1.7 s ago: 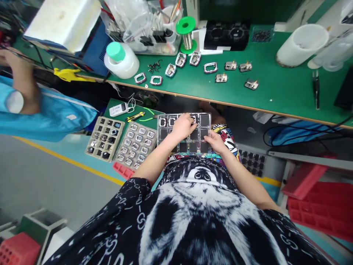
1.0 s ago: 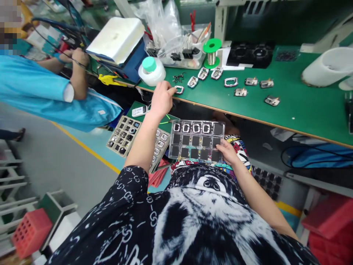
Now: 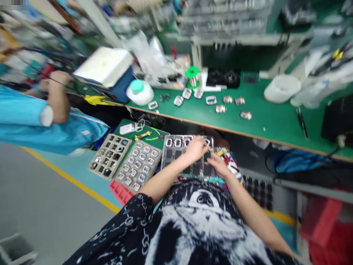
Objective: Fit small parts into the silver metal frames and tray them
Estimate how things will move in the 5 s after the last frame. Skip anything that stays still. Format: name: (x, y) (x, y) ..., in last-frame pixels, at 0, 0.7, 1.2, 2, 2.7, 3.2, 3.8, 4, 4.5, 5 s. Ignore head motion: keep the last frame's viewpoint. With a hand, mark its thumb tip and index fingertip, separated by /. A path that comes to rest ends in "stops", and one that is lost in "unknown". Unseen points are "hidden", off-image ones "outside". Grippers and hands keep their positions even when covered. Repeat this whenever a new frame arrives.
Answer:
silver metal frame: (153, 105) (153, 105) (153, 105) (153, 105) (183, 139) (205, 156) stops
silver metal frame: (211, 100) (211, 100) (211, 100) (211, 100) (211, 100) (211, 100) (211, 100) (215, 98) (203, 116) (196, 153)
left hand: (209, 145)/(206, 146) (207, 145)/(206, 144) (204, 145)/(203, 145) (145, 110)/(150, 102) (181, 143)/(181, 142) (207, 159)/(205, 160) (201, 112)/(206, 109) (203, 101)/(209, 101) (204, 125)/(204, 124) (197, 157)/(197, 159)
right hand: (205, 158)/(205, 156) (206, 157)/(205, 151) (204, 156)/(203, 150) (204, 157)/(203, 153) (203, 158)/(202, 155) (204, 165)/(202, 158) (204, 165)/(201, 156) (205, 165)/(201, 157) (205, 167)/(202, 160) (204, 168)/(202, 161)

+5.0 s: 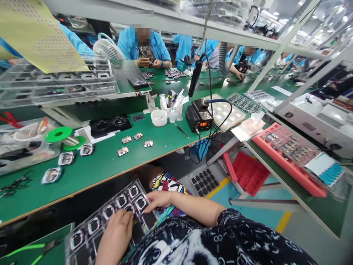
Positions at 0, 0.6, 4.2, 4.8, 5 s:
clear plastic compartment tray: (110, 227) (109, 229) outside stops
silver metal frame: (130, 211) (129, 214) outside stops
blue-edged metal frame: (52, 176) (52, 176) (52, 176) (49, 175) (59, 169)
small square metal insert: hidden hidden hidden (48, 174) (60, 168)
left hand: (131, 215)/(136, 215) (130, 221)/(131, 230) outside (58, 176)/(48, 170) (63, 170)/(47, 169)
right hand: (146, 218)/(142, 211) (146, 218)/(142, 213) (120, 219)/(115, 222) (80, 177)/(80, 180) (81, 170)/(76, 169)

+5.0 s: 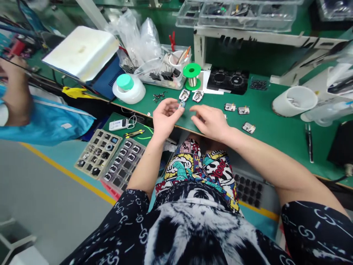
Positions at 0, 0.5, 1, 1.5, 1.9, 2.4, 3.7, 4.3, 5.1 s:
blue-edged metal frame: (181, 105) (193, 99) (195, 102) (197, 101) (199, 103) (196, 105) (194, 106) stops
small square metal insert: (183, 105) (195, 99) (197, 102) (198, 102) (200, 103) (198, 105) stops
left hand: (183, 109)/(177, 101) (193, 108)/(189, 94) (195, 108)/(195, 103) (196, 108)/(196, 104) (199, 113)/(197, 106) (198, 114)/(196, 99) (197, 116)/(193, 100) (197, 115)/(193, 99) (196, 113)/(192, 98)
right hand: (192, 117)/(189, 113) (194, 110)/(194, 93) (195, 111)/(194, 99) (195, 111)/(196, 99) (197, 110)/(196, 102) (196, 111)/(196, 105) (192, 114)/(197, 104) (193, 112)/(198, 105) (194, 111)/(198, 106)

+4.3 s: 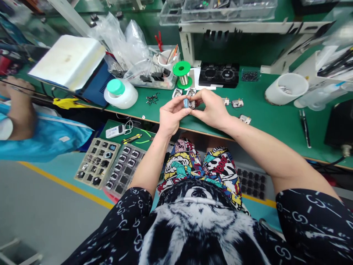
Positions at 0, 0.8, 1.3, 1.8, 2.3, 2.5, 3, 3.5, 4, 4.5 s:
blue-edged metal frame: (186, 104) (185, 102) (184, 102) (185, 103) (185, 102) (185, 102) (181, 101) (182, 100) (178, 98) (173, 97)
small square metal insert: (191, 105) (192, 104) (192, 104) (193, 103) (193, 102) (193, 101) (192, 99) (193, 97) (195, 93) (195, 100)
left hand: (191, 111)/(186, 96) (190, 109)/(184, 95) (189, 110)/(184, 95) (189, 111)/(186, 95) (188, 111)/(185, 94) (187, 110)/(184, 94) (184, 108)/(181, 93) (183, 105)/(182, 92) (179, 101)/(178, 90) (166, 93)/(173, 89)
right hand: (187, 110)/(191, 102) (188, 108)/(192, 103) (186, 109)/(192, 102) (186, 110)/(193, 101) (186, 110)/(192, 99) (186, 110)/(193, 98) (187, 109)/(195, 95) (187, 107)/(197, 93) (189, 102)/(198, 89) (192, 105)/(191, 96)

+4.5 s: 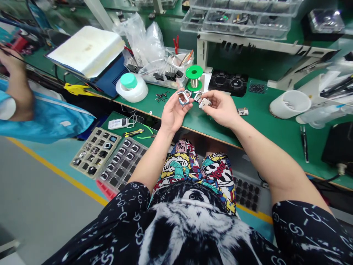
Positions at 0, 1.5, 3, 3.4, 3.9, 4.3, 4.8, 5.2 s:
blue-edged metal frame: (184, 98) (192, 101) (195, 101) (194, 102) (192, 109) (203, 165) (206, 169) (208, 170)
small square metal insert: (205, 103) (205, 121) stops
black tweezers: (304, 144) (304, 144) (298, 162) (295, 161) (292, 160) (256, 188) (226, 197) (231, 200)
left hand: (177, 93)/(184, 90) (189, 96)/(190, 95) (200, 113)/(198, 93) (195, 100)/(199, 97) (190, 106)/(199, 103) (201, 155)/(213, 158) (201, 159)/(216, 160) (203, 161)/(217, 161)
right hand: (201, 108)/(201, 99) (274, 117)/(271, 126) (301, 162)/(294, 157) (289, 157)/(284, 155) (289, 159)/(283, 157) (239, 180)/(242, 177) (212, 191)/(214, 191) (216, 188)/(216, 188)

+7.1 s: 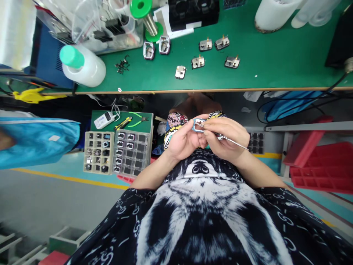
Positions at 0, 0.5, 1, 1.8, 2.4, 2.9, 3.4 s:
black tweezers: (223, 137) (220, 142) (220, 139) (221, 138) (222, 134) (220, 140) (219, 143)
right hand: (204, 131)/(203, 130) (204, 134)/(202, 133) (205, 132)/(203, 131) (203, 132)/(202, 131) (205, 129)/(204, 128) (205, 133)/(199, 133) (206, 136)/(199, 137)

